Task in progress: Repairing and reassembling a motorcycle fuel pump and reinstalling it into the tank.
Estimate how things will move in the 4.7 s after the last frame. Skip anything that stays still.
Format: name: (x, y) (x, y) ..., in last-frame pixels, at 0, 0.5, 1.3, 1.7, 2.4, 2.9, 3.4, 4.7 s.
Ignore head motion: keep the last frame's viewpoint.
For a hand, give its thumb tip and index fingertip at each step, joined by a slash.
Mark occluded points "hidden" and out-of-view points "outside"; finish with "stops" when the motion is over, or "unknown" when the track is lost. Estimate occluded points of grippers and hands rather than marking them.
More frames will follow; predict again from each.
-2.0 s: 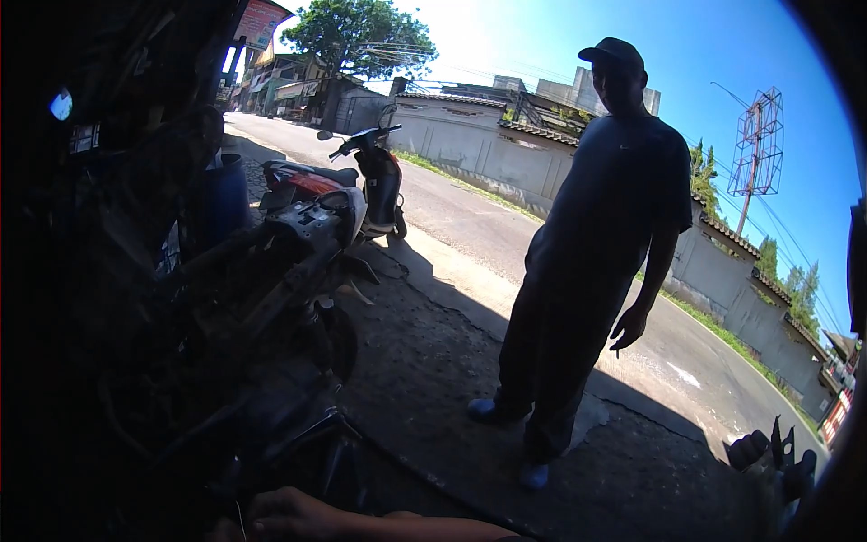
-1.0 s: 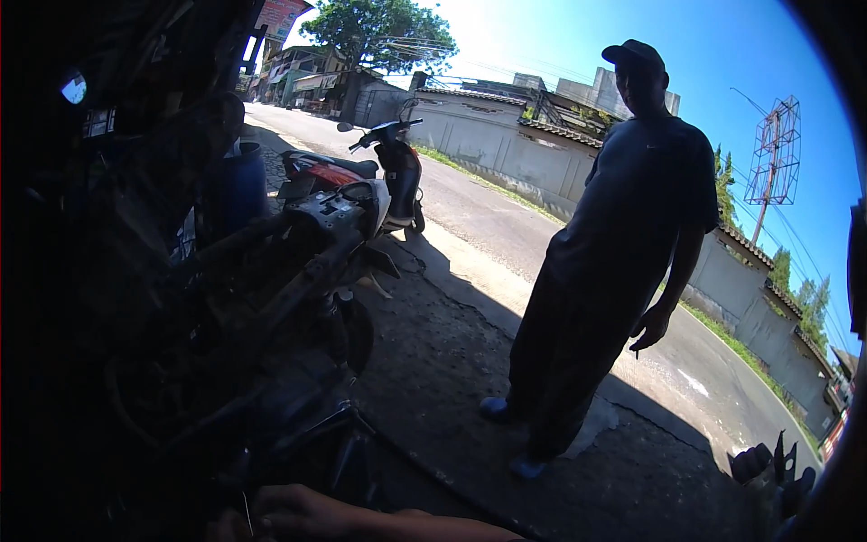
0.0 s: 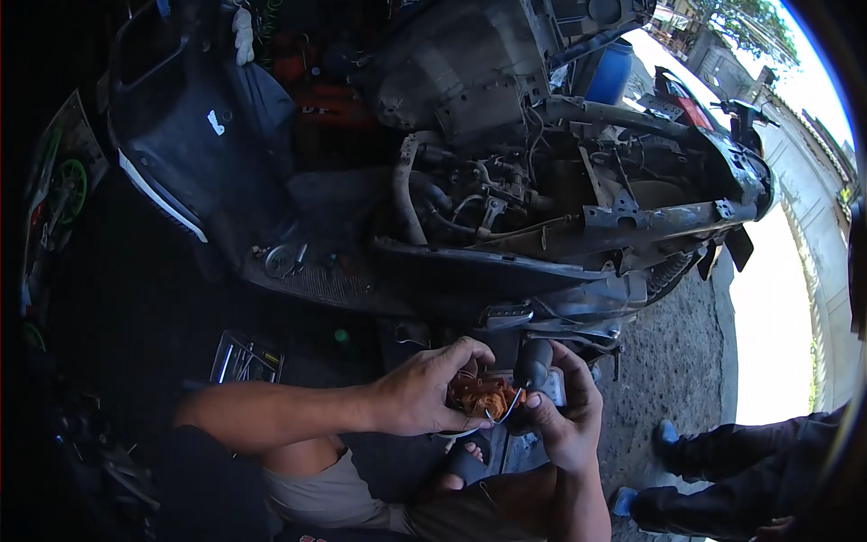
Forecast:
orange fuel pump assembly: (484, 397) (494, 401) (473, 480) (424, 472) (372, 469) (364, 452) (335, 429) (283, 365)
small orange plastic tube: hidden (347, 264) (347, 264) (347, 264) (362, 267) (354, 266) (573, 341) hidden
left hand: (482, 425)/(486, 360) (479, 416)/(495, 353) (443, 440)/(455, 424) (392, 460)/(454, 465) (341, 444)/(379, 445) (319, 432)/(366, 420) (295, 434)/(341, 395) (237, 362)/(266, 331)
right hand: (529, 394)/(537, 358) (530, 397)/(527, 370) (521, 464)/(501, 448) (439, 430)/(425, 419) (375, 276)/(372, 269) (367, 273)/(372, 265) (599, 287)/(570, 296) unknown

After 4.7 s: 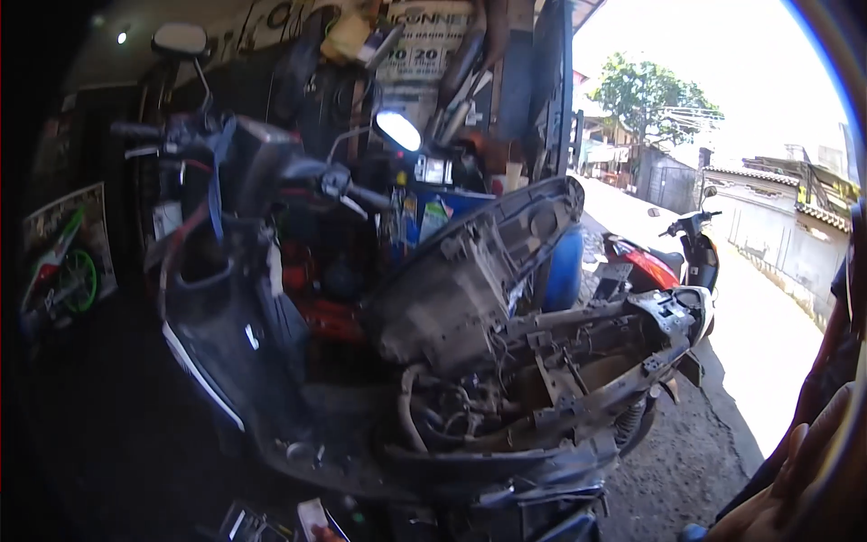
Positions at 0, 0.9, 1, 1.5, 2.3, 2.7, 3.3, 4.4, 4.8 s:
orange fuel pump assembly: (322, 530) (373, 535) (390, 525) (423, 524) (417, 506) (433, 520) (434, 525) (434, 532) (439, 533)
small orange plastic tube: hidden hidden hidden hidden (500, 515) (498, 519) (484, 513) (466, 525) (462, 531)
left hand: (284, 524)/(305, 505) (343, 533)/(367, 512) (366, 526)/(391, 508) (415, 531)/(424, 505) (414, 518)/(425, 502) outside/(433, 520) outside/(426, 518) outside/(426, 523) outside/(430, 524)
right hand: (804, 404)/(790, 375) (715, 492)/(724, 439) (696, 505)/(710, 448) (557, 452)/(539, 472) (502, 496)/(506, 473) (503, 479)/(497, 474) (490, 501)/(484, 487) (481, 497)/(479, 486) (470, 499)/(473, 492)

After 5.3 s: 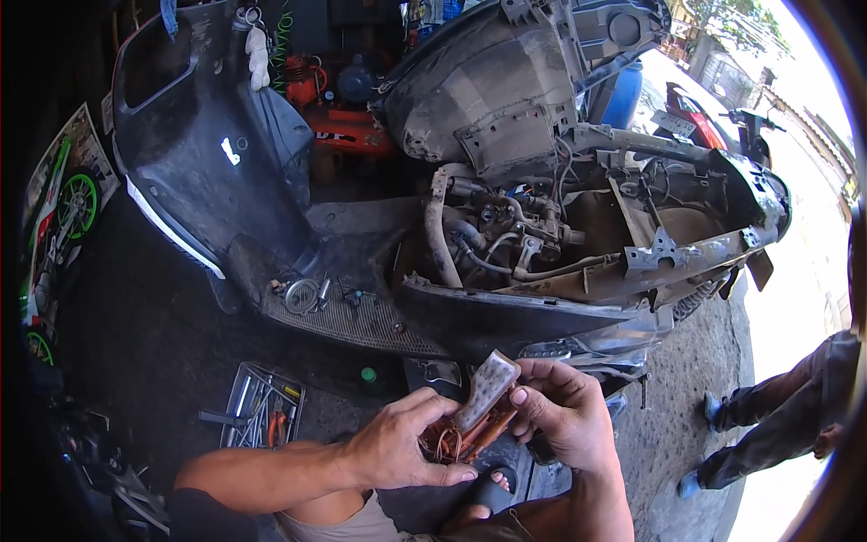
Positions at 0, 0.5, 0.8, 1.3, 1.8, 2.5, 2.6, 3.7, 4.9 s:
orange fuel pump assembly: (466, 428) (467, 427) (467, 424) (466, 410) (466, 385) (470, 380) (468, 380) (661, 401) (622, 469)
small orange plastic tube: (490, 435) (492, 432) (489, 430) (487, 418) (484, 386) (496, 360) (494, 357) hidden hidden
left hand: (471, 477)/(458, 414) (471, 478)/(459, 419) (472, 472)/(459, 419) (473, 462)/(459, 406) (470, 440)/(449, 382) (421, 398)/(447, 383) (416, 394)/(450, 382) (575, 424)/(659, 410) (592, 431)/(592, 430)
right hand: (517, 388)/(512, 372) (517, 388)/(507, 372) (509, 388)/(500, 375) (510, 391)/(502, 368) (458, 435)/(464, 383) (485, 431)/(489, 370) (497, 432)/(493, 372) (560, 530)/(709, 413) (638, 482)/(632, 461)

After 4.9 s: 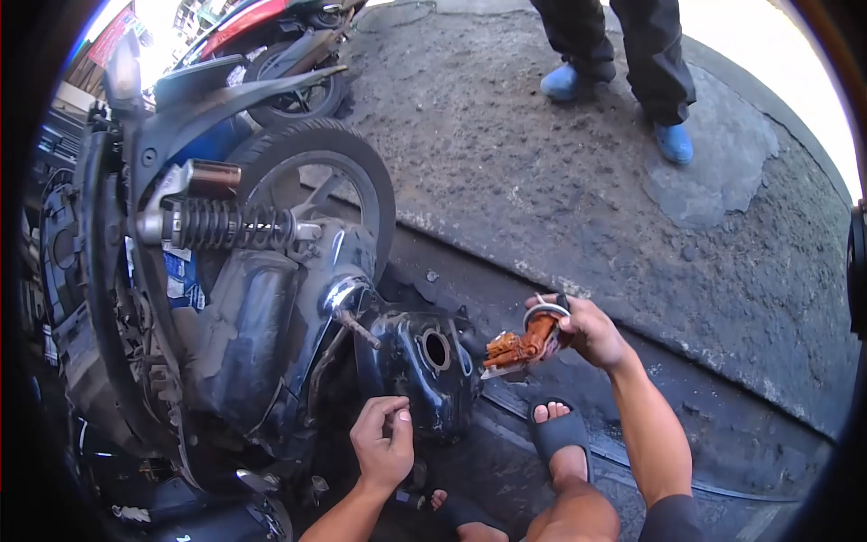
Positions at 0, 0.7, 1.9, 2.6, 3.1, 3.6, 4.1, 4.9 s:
orange fuel pump assembly: (526, 343) (488, 314) (461, 328) (454, 338) (443, 343) stops
left hand: (400, 410)/(406, 404) (376, 407)/(379, 399) (398, 400)/(400, 392) (434, 402)/(431, 387) (410, 400)/(409, 391) (377, 395)/(376, 387) (382, 387)/(362, 373) (385, 386)/(368, 372)
right hand: (566, 326)/(534, 308) (509, 275)/(483, 287) (489, 299)/(462, 296) (473, 310)/(446, 300) (448, 332)/(439, 312) (446, 301)/(444, 311) (432, 332)/(444, 325) (440, 321)/(435, 314)

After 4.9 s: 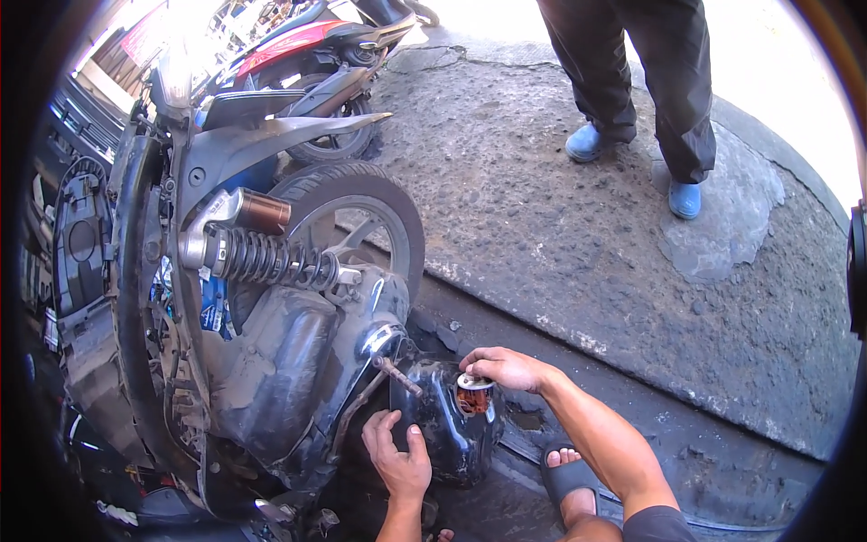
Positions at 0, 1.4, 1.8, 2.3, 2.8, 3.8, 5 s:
right hand: (471, 370)/(463, 362) (473, 370)/(489, 370) (479, 384)/(479, 383) (472, 393)/(478, 391) (471, 391)/(479, 393) (463, 407)/(467, 371) (462, 409)/(467, 375)

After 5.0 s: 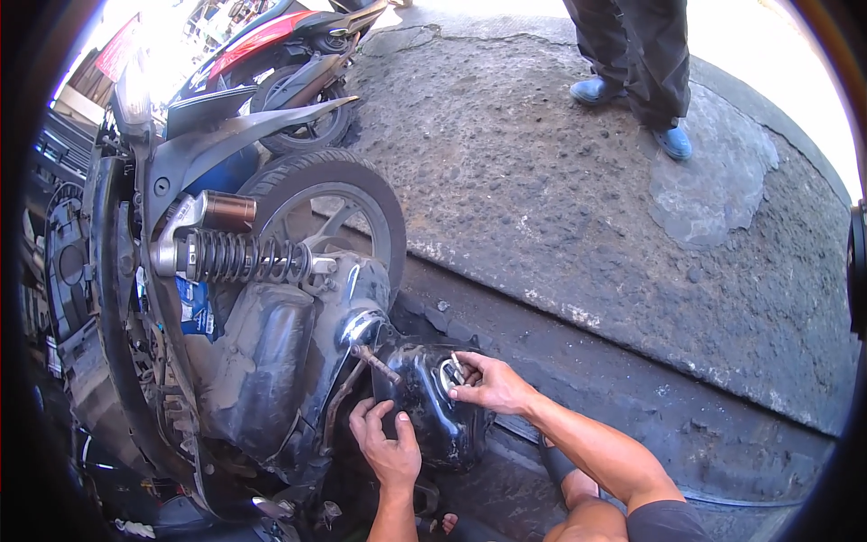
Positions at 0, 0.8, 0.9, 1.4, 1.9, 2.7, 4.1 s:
metal retaining ring: hidden outside outside outside outside outside (475, 495)
left hand: (402, 418)/(389, 407) outside outside (305, 538)/(298, 536) outside (280, 534)/(288, 530) (473, 452)/(485, 447)
right hand: (451, 393)/(456, 357) (512, 340)/(503, 323) (484, 346)/(472, 325) outside/(381, 522) outside/(452, 513) outside/(350, 535) (498, 495)/(486, 426)

